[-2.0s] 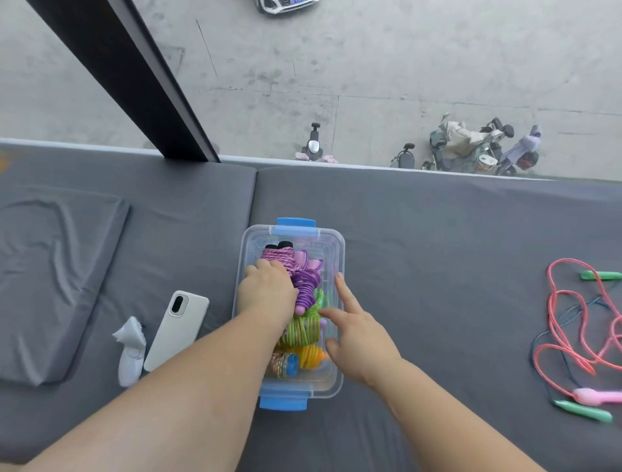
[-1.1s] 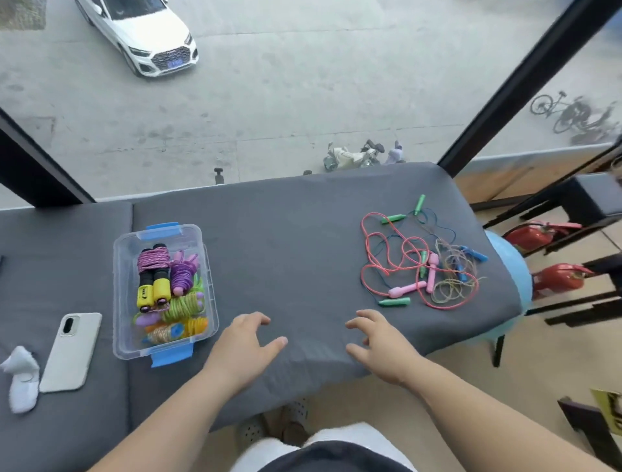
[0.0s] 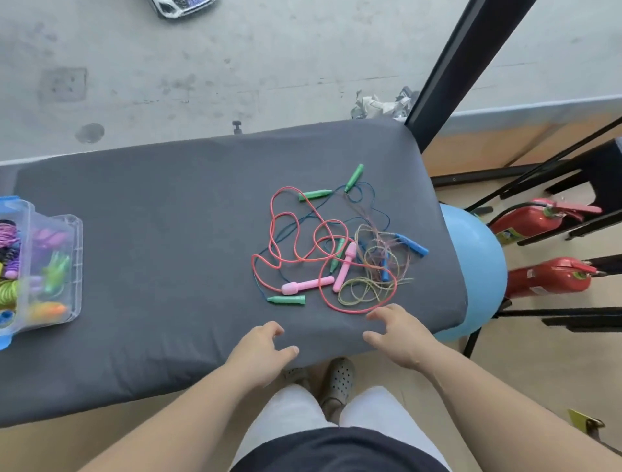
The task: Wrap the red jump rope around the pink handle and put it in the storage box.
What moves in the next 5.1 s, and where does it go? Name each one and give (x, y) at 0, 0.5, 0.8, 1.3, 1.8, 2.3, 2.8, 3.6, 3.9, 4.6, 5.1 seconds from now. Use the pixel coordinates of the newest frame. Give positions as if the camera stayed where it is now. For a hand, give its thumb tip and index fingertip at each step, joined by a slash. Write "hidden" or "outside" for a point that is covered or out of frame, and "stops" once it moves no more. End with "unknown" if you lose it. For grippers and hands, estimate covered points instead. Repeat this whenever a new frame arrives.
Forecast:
red jump rope with pink handles: (313, 253) (313, 253) (315, 253) (322, 258) (337, 249) (369, 241) (387, 250) (382, 271) (422, 283) (453, 144) (418, 199)
left hand: (295, 344)/(282, 328) (315, 290)/(301, 270) (317, 277)/(310, 263) (315, 291)/(309, 278) (334, 248)/(324, 225) (361, 216)/(347, 230) (348, 246)/(339, 255) (268, 200)/(281, 175) (410, 207)/(431, 186) (282, 245)/(291, 263) (452, 95)/(460, 102)
right hand: (365, 330)/(366, 316) (342, 282)/(340, 268) (338, 281)/(337, 274) (364, 280)/(364, 277) (388, 285)/(380, 273) (408, 262)/(409, 265) (476, 187)/(448, 176) (591, 141)/(582, 141) (524, 212)/(523, 206) outside (463, 203)/(450, 202)

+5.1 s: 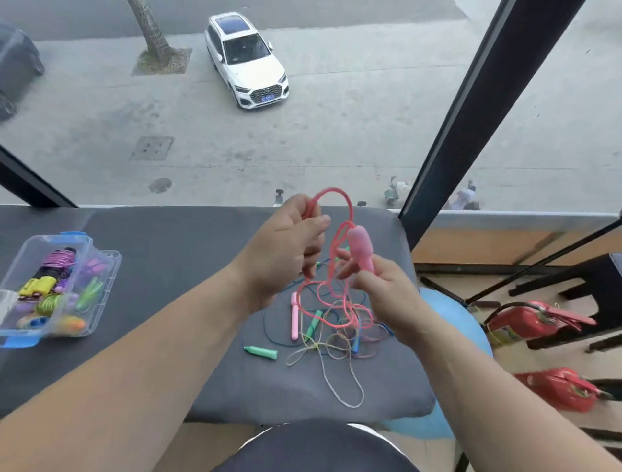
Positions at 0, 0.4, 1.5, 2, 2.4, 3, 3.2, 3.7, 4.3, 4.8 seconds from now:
red jump rope with pink handles: (330, 277) (309, 288) (328, 251) (336, 269) (326, 295) (307, 305) (316, 296) (339, 278) (332, 280) (308, 297)
left hand: (321, 218)/(315, 224) (290, 100)/(279, 111) (270, 279)/(274, 282) (246, 290)/(251, 268) (233, 269)/(248, 265) (298, 230)/(304, 251) (311, 223)/(318, 242) (243, 249)/(233, 257) (196, 236)/(209, 265) (273, 244)/(264, 256)
right hand: (352, 284)/(342, 282) (340, 340)/(326, 346) (392, 220)/(373, 203) (432, 228)/(419, 214) (426, 270)/(418, 269) (344, 312)/(351, 283) (301, 300)/(301, 299) (390, 251)/(392, 245) (432, 238)/(427, 232) (364, 299)/(359, 283)

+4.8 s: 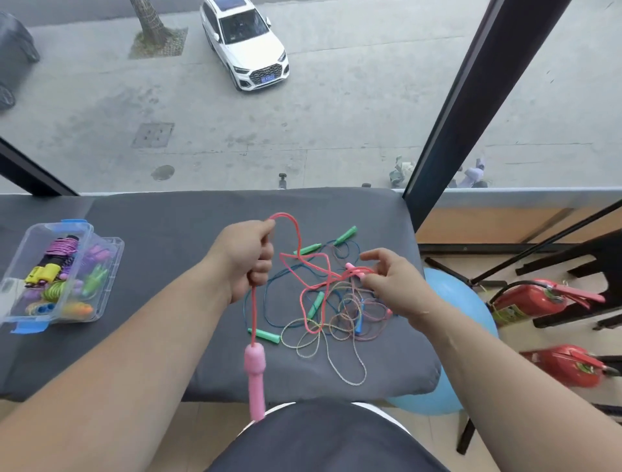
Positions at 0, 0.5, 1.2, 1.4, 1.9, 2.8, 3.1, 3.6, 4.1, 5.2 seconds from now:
red jump rope with pink handles: (306, 277) (321, 291) (321, 303) (309, 284) (329, 281) (287, 264) (301, 274) (311, 280) (318, 275) (294, 263)
left hand: (268, 224)/(259, 236) (181, 267)/(175, 273) (316, 257)/(290, 277) (255, 175)/(248, 202) (158, 233)/(172, 239) (174, 190)/(160, 198) (248, 250)/(242, 243) (326, 317)/(321, 326) (298, 257)/(297, 286) (251, 209)/(255, 228)
right hand: (364, 279)/(359, 263) (400, 284)/(405, 304) (317, 319)/(322, 271) (305, 313)/(297, 313) (390, 284)/(391, 305) (400, 333)/(410, 350) (333, 259)/(338, 276) (325, 228)/(316, 237) (337, 232)/(331, 245) (351, 250)/(367, 265)

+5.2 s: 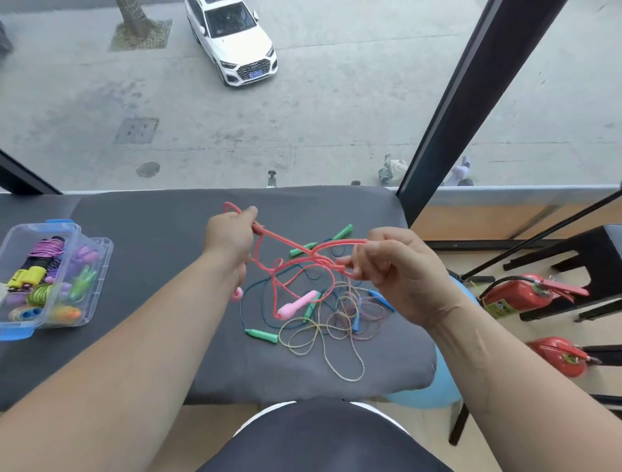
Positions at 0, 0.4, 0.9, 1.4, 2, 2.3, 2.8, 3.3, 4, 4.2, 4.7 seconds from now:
red jump rope with pink handles: (299, 265) (319, 273) (327, 285) (314, 284) (299, 279) (310, 285) (327, 294) (326, 266) (310, 280) (312, 283) (314, 266)
left hand: (251, 209)/(257, 230) (305, 239)/(321, 281) (321, 272)/(324, 286) (297, 271)/(305, 279) (273, 271)/(278, 258) (305, 275)/(311, 258) (305, 300)/(328, 281) (293, 276)/(299, 277) (246, 266)/(252, 261) (266, 261)/(258, 259) (253, 282)/(231, 278)
right hand: (361, 253)/(376, 268) (346, 212)/(324, 229) (338, 232)/(323, 241) (338, 289)/(335, 294) (353, 309)/(356, 314) (328, 284)/(329, 308) (331, 271)/(323, 276) (372, 242)/(363, 250) (368, 229)/(382, 205) (365, 301)/(371, 285) (440, 205)/(445, 224)

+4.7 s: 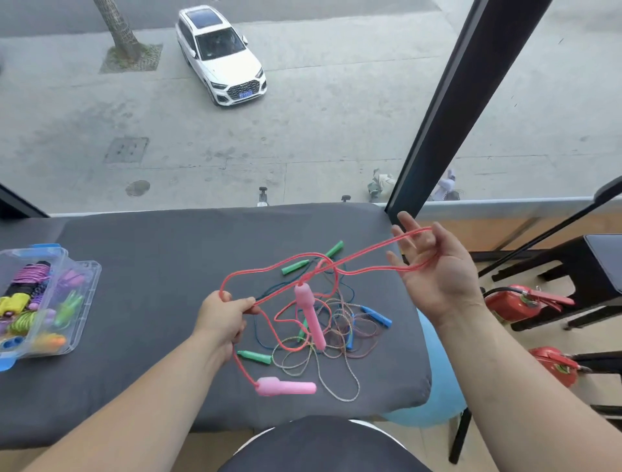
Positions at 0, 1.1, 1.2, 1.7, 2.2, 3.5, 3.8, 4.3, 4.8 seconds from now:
red jump rope with pink handles: (306, 287) (324, 302) (333, 302) (343, 313) (339, 315) (314, 320) (317, 326) (340, 334) (325, 322)
left hand: (246, 304)/(224, 301) (316, 290)/(301, 300) (340, 296)/(307, 303) (339, 312)/(320, 313) (335, 309)/(292, 300) (252, 285)/(239, 293) (265, 291)/(240, 268) (343, 338)/(336, 306) (305, 303)/(293, 318)
right hand: (425, 224)/(431, 243) (334, 278)/(361, 294) (341, 275)/(363, 289) (340, 307)/(351, 305) (366, 312)/(368, 316) (406, 295)/(426, 297) (373, 297)/(404, 298) (333, 272)/(354, 294) (337, 259)/(345, 280)

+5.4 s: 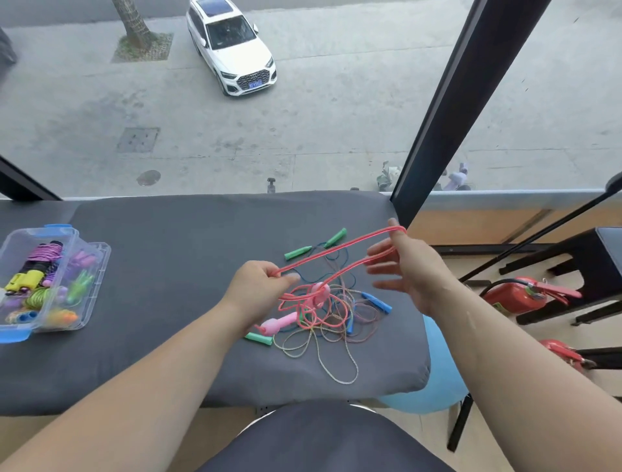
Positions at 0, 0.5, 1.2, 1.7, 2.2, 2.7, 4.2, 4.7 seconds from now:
red jump rope with pink handles: (313, 290) (328, 297) (316, 291) (319, 305) (326, 302) (329, 279) (311, 283) (280, 259)
left hand: (299, 277)/(274, 287) (325, 295)/(302, 274) (320, 251)/(301, 246) (306, 190)/(306, 193) (324, 190)/(324, 182) (327, 302)/(327, 276) (317, 273)/(297, 271) (279, 216)/(286, 235)
right hand: (388, 222)/(369, 259) (351, 242)/(336, 271) (320, 279)/(322, 278) (305, 292)/(287, 286) (309, 276)/(309, 293) (334, 241)/(325, 239) (334, 253)/(341, 269) (319, 311)/(310, 267)

